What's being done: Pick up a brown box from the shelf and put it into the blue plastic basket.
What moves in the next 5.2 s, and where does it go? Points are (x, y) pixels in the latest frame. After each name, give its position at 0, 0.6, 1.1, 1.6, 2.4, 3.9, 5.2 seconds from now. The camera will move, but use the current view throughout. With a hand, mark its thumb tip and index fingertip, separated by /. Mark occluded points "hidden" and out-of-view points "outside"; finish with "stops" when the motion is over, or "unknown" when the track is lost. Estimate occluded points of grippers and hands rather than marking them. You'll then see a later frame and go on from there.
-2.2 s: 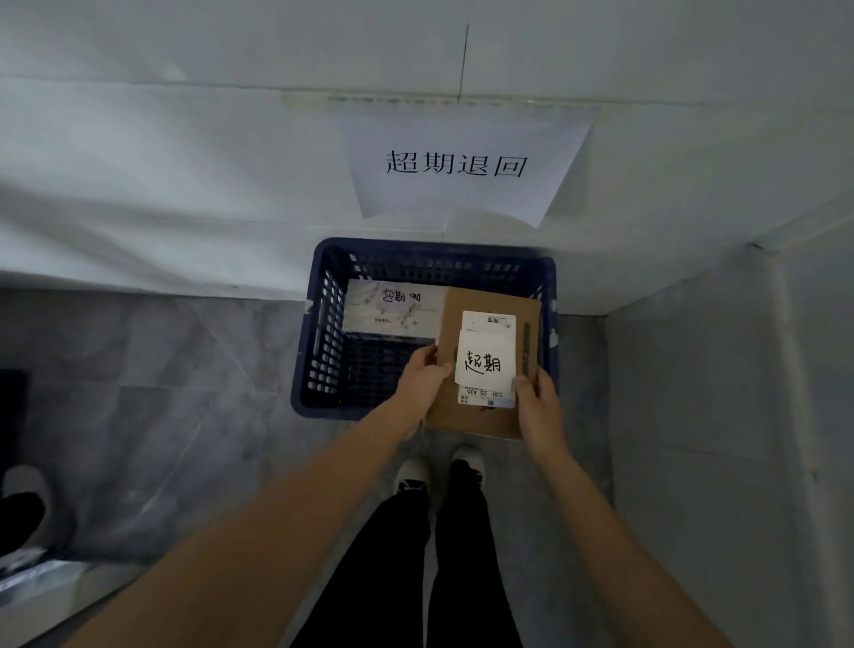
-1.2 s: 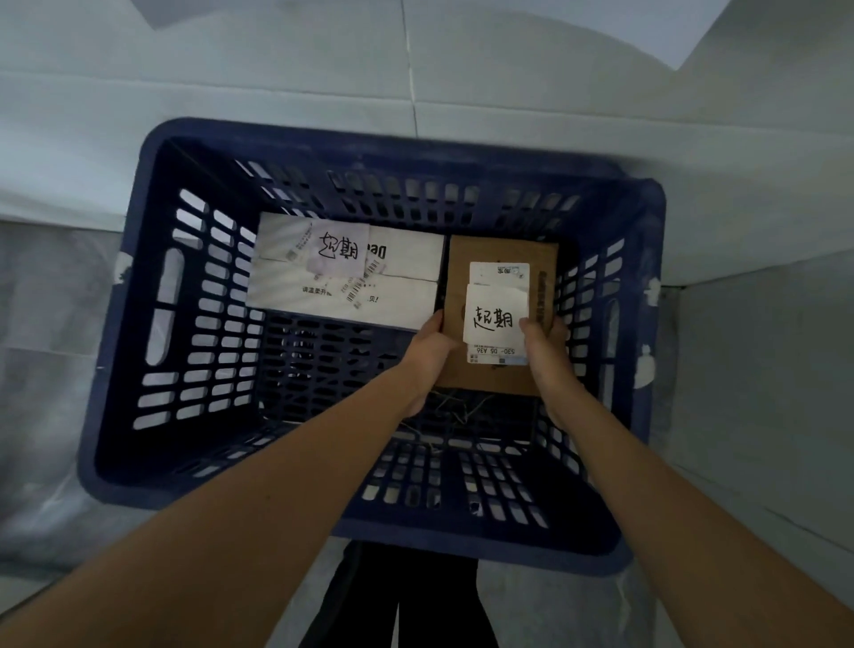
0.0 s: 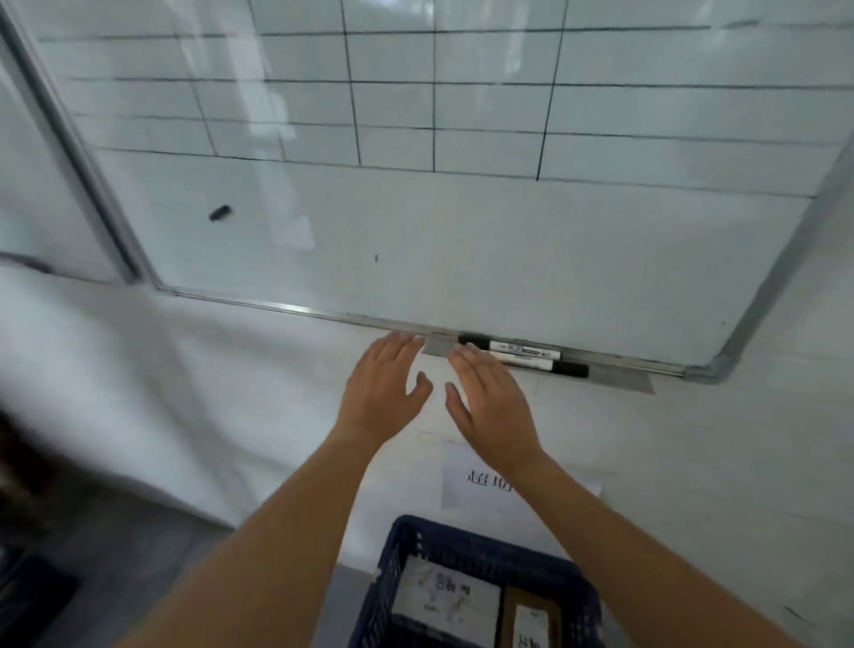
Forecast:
left hand: (419, 373)/(415, 341) outside unknown
right hand: (451, 380)/(454, 354) (80, 262)/(84, 186) unknown

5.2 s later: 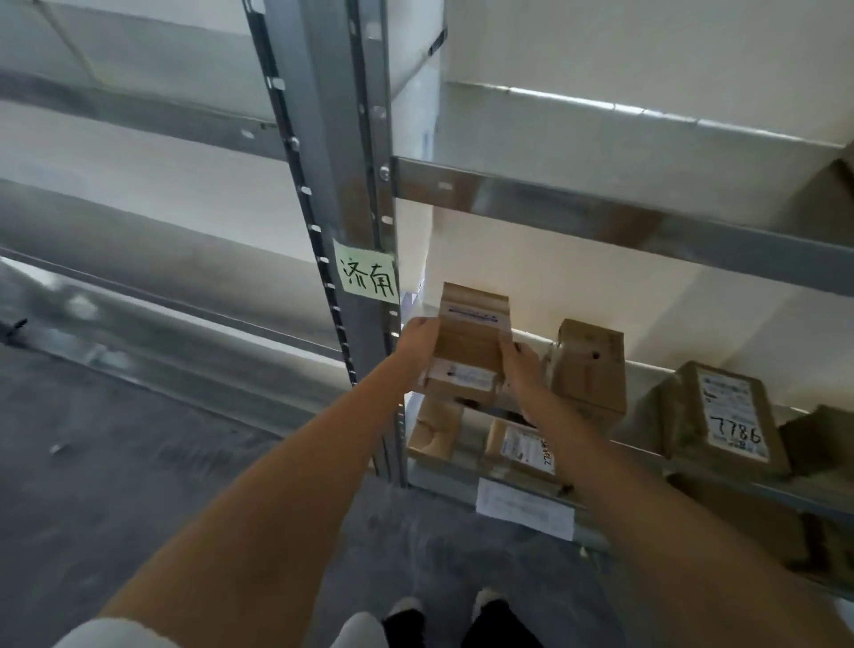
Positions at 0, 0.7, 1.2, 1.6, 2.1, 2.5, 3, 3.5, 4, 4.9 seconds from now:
small brown box with handwritten note: (588, 371) (588, 371) (588, 371) (588, 371) (590, 361) (599, 369) (608, 354) (626, 365) (632, 338) outside
left hand: (435, 322)/(444, 327) (438, 303)/(453, 306) (449, 334)/(455, 308) (448, 340)/(456, 324) (535, 319)/(531, 304) (556, 365)/(568, 386) (585, 349)/(586, 359) (602, 321)/(594, 346) (588, 315)/(601, 328) (845, 397)/(850, 397)
right hand: (503, 327)/(491, 349) (539, 306)/(526, 318) (527, 332)/(513, 336) (499, 336)/(486, 337) (558, 371)/(612, 343) (632, 363)/(636, 356) (655, 354)/(653, 350) (655, 368)/(632, 352) (686, 337)/(677, 331) outside

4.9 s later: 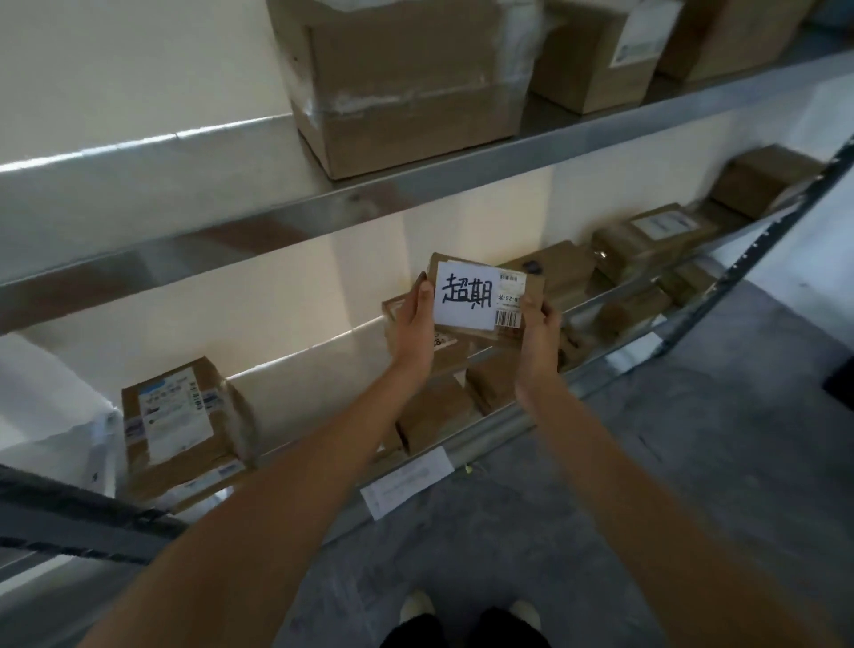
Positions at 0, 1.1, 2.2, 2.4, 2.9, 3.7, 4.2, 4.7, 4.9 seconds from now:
small brown box with handwritten note: (483, 301) outside outside outside outside outside outside outside outside
left hand: (424, 283)/(437, 276) outside outside outside outside outside outside outside outside
right hand: (522, 299)/(529, 298) outside outside outside outside outside outside outside outside

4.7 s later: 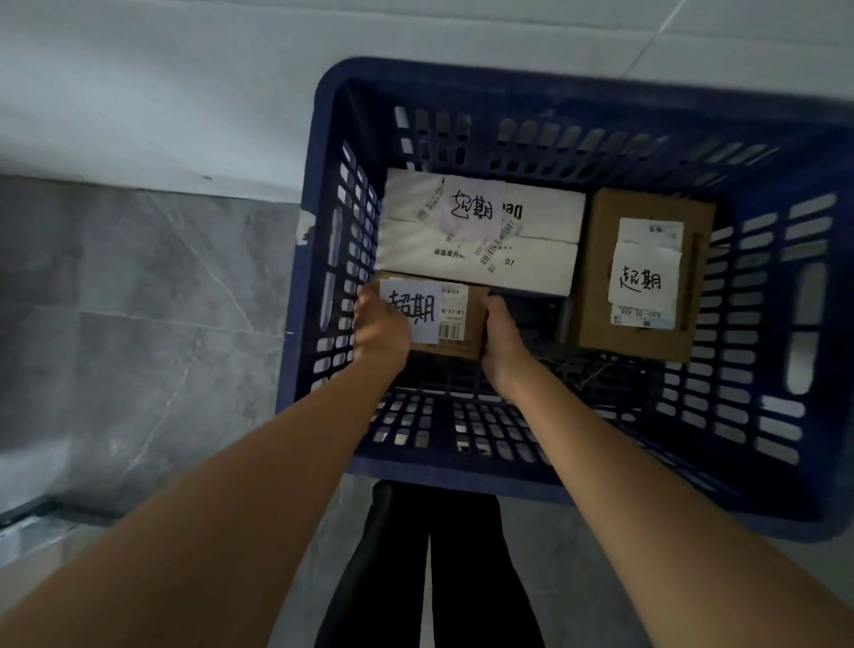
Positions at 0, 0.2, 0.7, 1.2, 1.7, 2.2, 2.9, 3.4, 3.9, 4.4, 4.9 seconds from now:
small brown box with handwritten note: (430, 317) (426, 318) (405, 333) (405, 333) (405, 333) hidden hidden hidden hidden hidden hidden
left hand: (380, 304)/(382, 294) (379, 296)/(376, 280) (305, 283)/(335, 268) unknown
right hand: (475, 294)/(449, 301) (476, 300)/(456, 309) (584, 198)/(595, 122) unknown

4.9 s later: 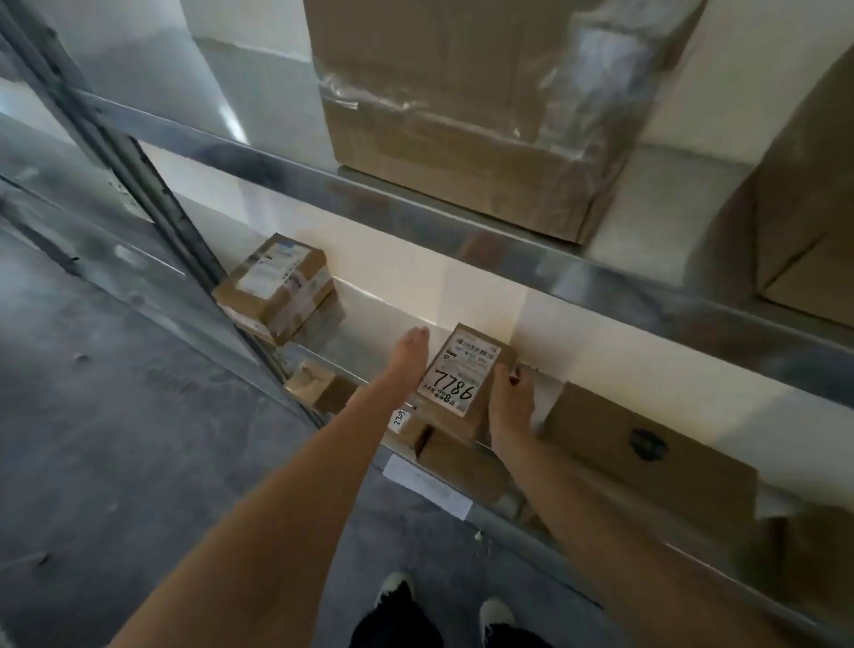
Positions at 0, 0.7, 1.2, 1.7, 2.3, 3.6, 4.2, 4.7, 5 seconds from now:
small brown box marked 7786: (463, 381) (472, 382) (458, 371) (439, 361) stops
long brown box with handwritten note: (650, 468) (650, 468) (650, 468) (632, 460) (661, 442) (653, 474) (669, 473) outside outside
left hand: (425, 331)/(432, 335) (421, 351)/(439, 350) (424, 335)/(433, 351) (580, 389)/(567, 358) (550, 388)/(576, 399) (643, 385)/(602, 366) (662, 415)/(651, 400) outside outside
right hand: (502, 365)/(500, 363) (496, 372)/(494, 363) (476, 355)/(466, 358) (748, 449)/(773, 447) (808, 483)/(768, 478) (701, 450)/(674, 450) (724, 459)/(697, 452) outside outside

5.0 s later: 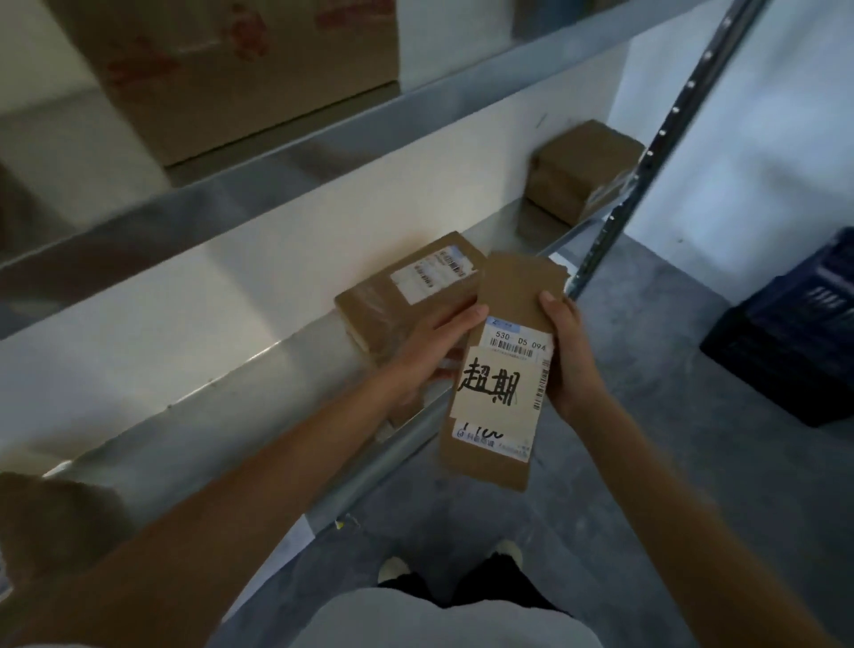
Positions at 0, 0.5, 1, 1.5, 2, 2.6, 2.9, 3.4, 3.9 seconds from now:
long brown box with handwritten note: (503, 370) (728, 351) outside outside outside outside outside outside outside
left hand: (484, 305)/(484, 301) (717, 294)/(695, 309) outside/(833, 295) outside outside outside outside outside outside
right hand: (534, 299)/(542, 297) (765, 309)/(719, 322) outside/(853, 316) outside outside outside outside outside outside

